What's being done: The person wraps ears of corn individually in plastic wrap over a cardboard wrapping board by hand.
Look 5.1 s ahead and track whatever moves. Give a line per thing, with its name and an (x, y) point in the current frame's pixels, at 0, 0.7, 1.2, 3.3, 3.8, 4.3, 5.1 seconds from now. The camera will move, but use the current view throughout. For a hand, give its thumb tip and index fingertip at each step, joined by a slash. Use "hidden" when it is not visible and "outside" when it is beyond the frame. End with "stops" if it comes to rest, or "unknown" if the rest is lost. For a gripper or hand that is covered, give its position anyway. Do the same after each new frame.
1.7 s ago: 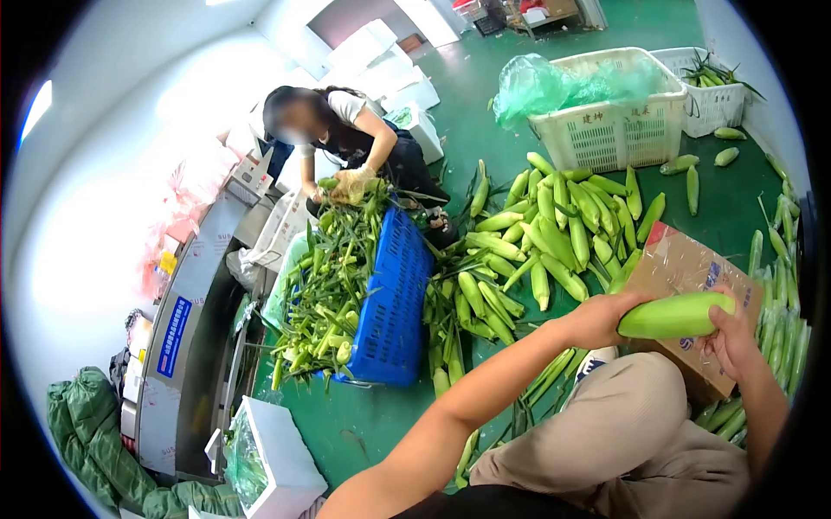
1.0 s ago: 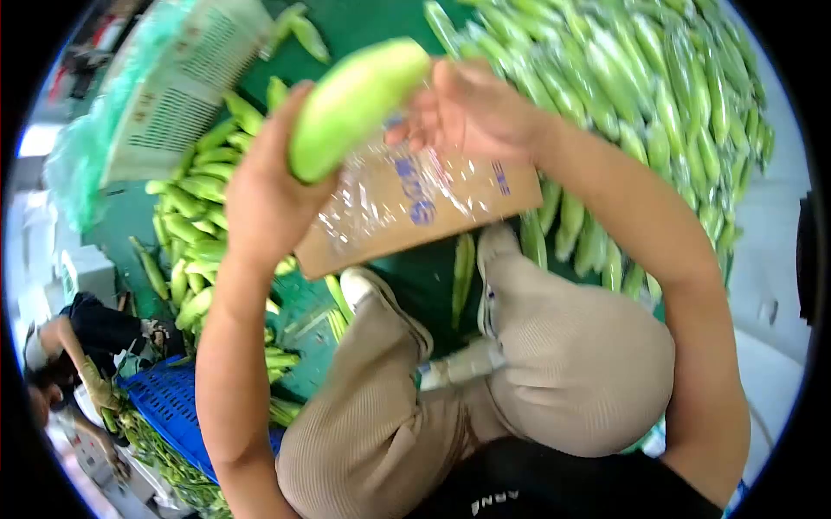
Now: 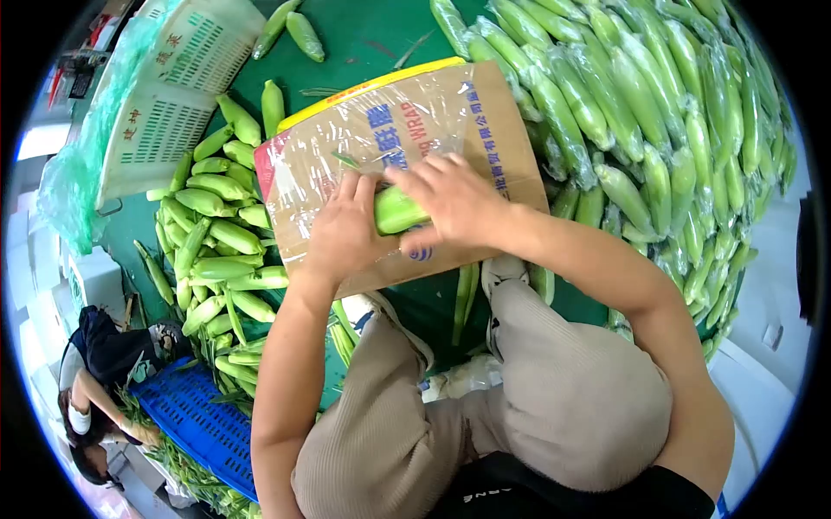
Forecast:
green ear of corn: (400, 208) (387, 199) (393, 232) (472, 274) (489, 275) (685, 237) hidden
clear plastic wrap: (383, 149) (345, 169) (366, 169) stops
left hand: (401, 235)/(382, 177) (323, 269)/(317, 254) (396, 267)/(372, 223) (476, 436)/(444, 392) (454, 376)/(453, 335) (302, 372)/(292, 386) (261, 351)/(274, 354)
right hand: (409, 225)/(392, 175) (436, 224)/(407, 172) (404, 248)/(380, 187) (491, 160)/(420, 194) (496, 302)/(476, 279) (711, 228)/(705, 223) (527, 230)/(518, 187)

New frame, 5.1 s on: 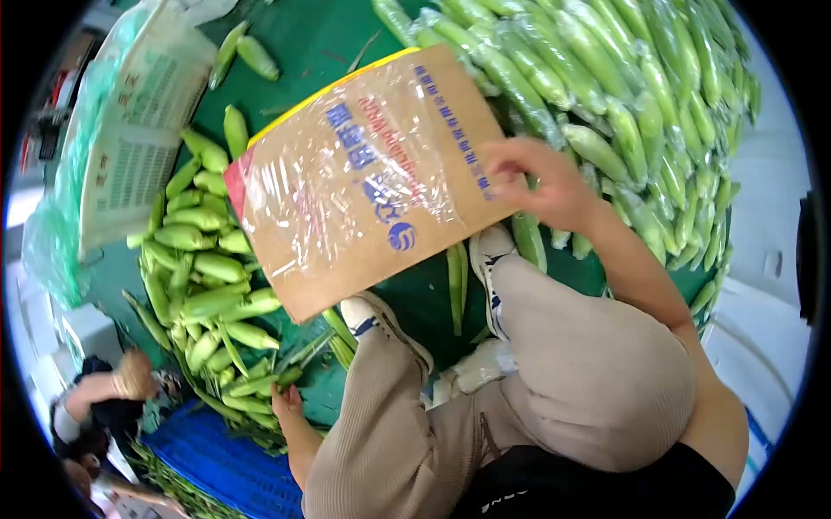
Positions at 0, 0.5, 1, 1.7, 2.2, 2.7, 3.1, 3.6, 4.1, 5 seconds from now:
green ear of corn: (279, 380) (297, 320) (357, 170) (326, 181) (352, 165) (373, 252) (336, 173) (334, 147) (387, 204) (452, 327)
clear plastic wrap: (344, 175) (352, 170) (382, 153) (336, 165) (307, 157) (306, 186) (318, 145) (303, 146) (294, 180) (321, 176)
left hand: (265, 379)/(278, 380) (372, 412)/(368, 390) (342, 198)/(340, 153) (322, 264)/(281, 237) (290, 251)/(278, 238) (346, 276)/(322, 251) (300, 149)/(286, 124) (337, 188)/(323, 151) (375, 229)/(366, 201) (435, 359)/(434, 327)
right hand: (503, 193)/(485, 151) (455, 202)/(428, 195) (462, 183)/(453, 180) (381, 188)/(351, 143) (403, 178)/(374, 136) (417, 258)/(373, 221) (359, 183)/(320, 126) (341, 168)/(307, 134) (345, 179)/(304, 168) (480, 352)/(458, 309)

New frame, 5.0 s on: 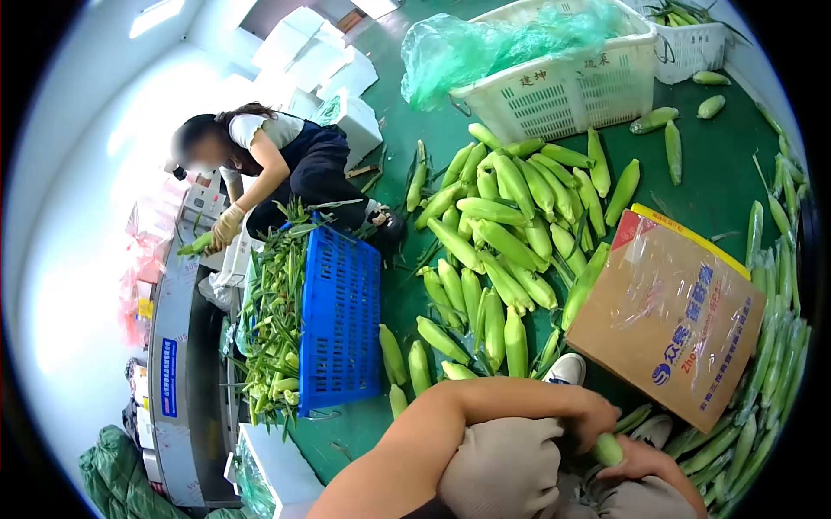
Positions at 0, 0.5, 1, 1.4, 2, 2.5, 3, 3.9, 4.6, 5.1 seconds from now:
green ear of corn: (605, 446) (679, 391) hidden hidden hidden hidden hidden hidden hidden hidden
green ear of corn: (515, 344) (515, 344) (515, 344) (515, 344) (523, 334) (717, 298) (692, 298) (692, 292) (679, 285) (692, 292)
clear plastic wrap: (669, 285) (669, 285) (669, 285) (669, 285) (669, 285) (694, 300) (688, 313) (689, 279) (666, 268) (668, 272)
left hand: (578, 450)/(597, 435) (637, 493)/(661, 463) (612, 337)/(615, 324) (518, 329)/(492, 320) (535, 351)/(514, 348) (657, 314)/(671, 266) (681, 309)/(695, 284) (683, 312)/(697, 281) (617, 300)/(624, 280) (631, 307)/(636, 286)
right hand: (601, 476)/(615, 442) (700, 347)/(685, 345) (761, 414)/(769, 409) unknown

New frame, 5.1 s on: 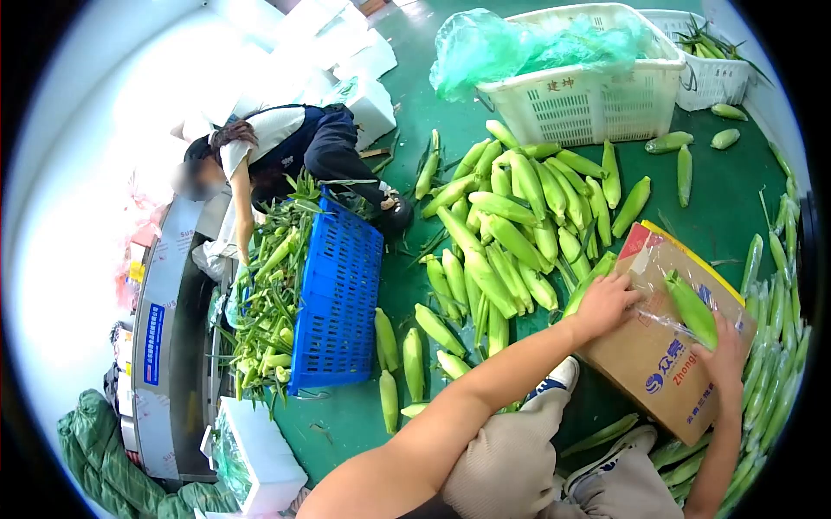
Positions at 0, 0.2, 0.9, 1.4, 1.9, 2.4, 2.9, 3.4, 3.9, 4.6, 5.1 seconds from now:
green ear of corn: (691, 309) (693, 310) (661, 357) (691, 283) (679, 359) (586, 457) (669, 392) (700, 504) hidden hidden hidden
green ear of corn: (491, 283) (491, 283) (491, 283) (491, 283) (491, 283) (491, 283) (491, 283) (491, 283) (503, 280) (709, 327) (688, 302)
clear plastic wrap: (669, 288) (671, 280) (671, 291) (678, 266) (657, 300) (661, 304) (660, 310) (660, 310) (660, 310) (703, 311) (655, 306)
left hand: (633, 315)/(641, 296) (628, 298)/(633, 291) (651, 364)/(656, 332) (688, 312)/(702, 287) (662, 365)/(672, 348) (560, 460)/(577, 448) (675, 331)/(680, 330) (529, 284)/(516, 277) (485, 284)/(491, 265) (687, 328)/(707, 306) (636, 331)/(647, 296)
right hand: (700, 353)/(719, 313) (700, 355)/(719, 314) (662, 378)/(683, 339) (696, 319)/(711, 275) (683, 342)/(689, 312) (648, 375)/(664, 334) (642, 440)/(652, 386) unknown

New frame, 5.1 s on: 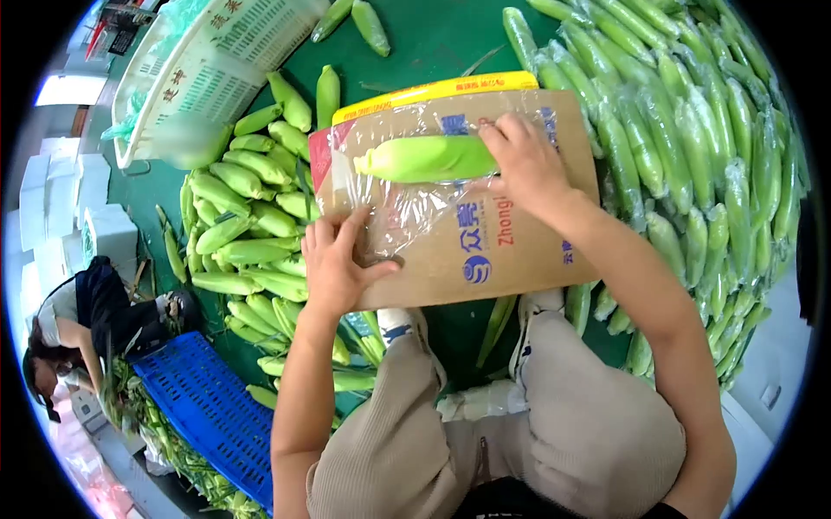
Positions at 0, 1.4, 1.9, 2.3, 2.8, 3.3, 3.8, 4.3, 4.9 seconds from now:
green ear of corn: (431, 158) (440, 270) (411, 149) (473, 239) (477, 380) (465, 322) (573, 268) hidden hidden
green ear of corn: hidden hidden hidden hidden hidden hidden (230, 323) (247, 304) (408, 189)
clear plastic wrap: (415, 182) (414, 166) (401, 130) (415, 173) (413, 178) (425, 177) (425, 177) (425, 177) (465, 183)
left hand: (391, 251)/(363, 208) (436, 291)/(422, 252) (457, 189)/(456, 142) (455, 262)/(454, 225) (458, 405)/(475, 371) (422, 321)/(417, 291) (302, 259)/(302, 251) (261, 293)/(264, 307) (379, 231)/(338, 170)
right hand: (476, 185)/(483, 132) (495, 277)/(467, 223) (480, 196)/(459, 128) (479, 205)/(456, 176) (458, 243)/(423, 201) (509, 358)/(494, 285) (577, 329)/(584, 277) (675, 271)/(700, 259) (563, 261)/(545, 223)

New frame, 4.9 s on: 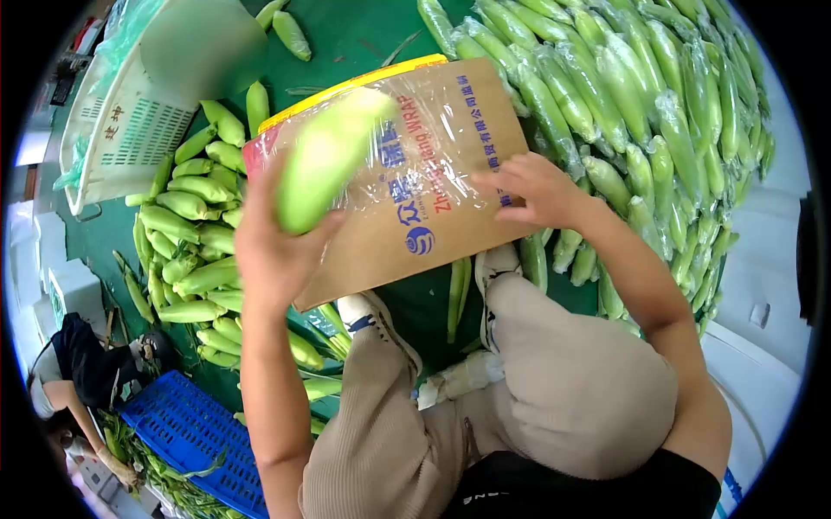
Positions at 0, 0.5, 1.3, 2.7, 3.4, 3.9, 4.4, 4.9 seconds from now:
green ear of corn: (325, 156) (399, 146) (385, 185) (433, 255) (387, 292) (591, 175) (612, 184) (612, 184)
pale green ear of corn: hidden hidden hidden (251, 262) hidden hidden (221, 268) (413, 159)
clear plastic wrap: (396, 162) (385, 125) (361, 156) (369, 179) (373, 167) (373, 167) (373, 167) (395, 138)
left hand: (314, 213)/(268, 163) (368, 180)/(375, 125) (273, 227)/(268, 213) (410, 303)/(411, 277) (288, 299)/(291, 262) (257, 248)/(249, 245) (223, 276)/(237, 252) (398, 181)/(400, 134)
right hand: (504, 215)/(477, 181) (457, 124)/(453, 115) (438, 196)/(414, 148) (378, 183)/(341, 157) (454, 327)/(401, 266) (599, 214)/(615, 169) (627, 210)/(658, 181) (485, 170)/(477, 163)

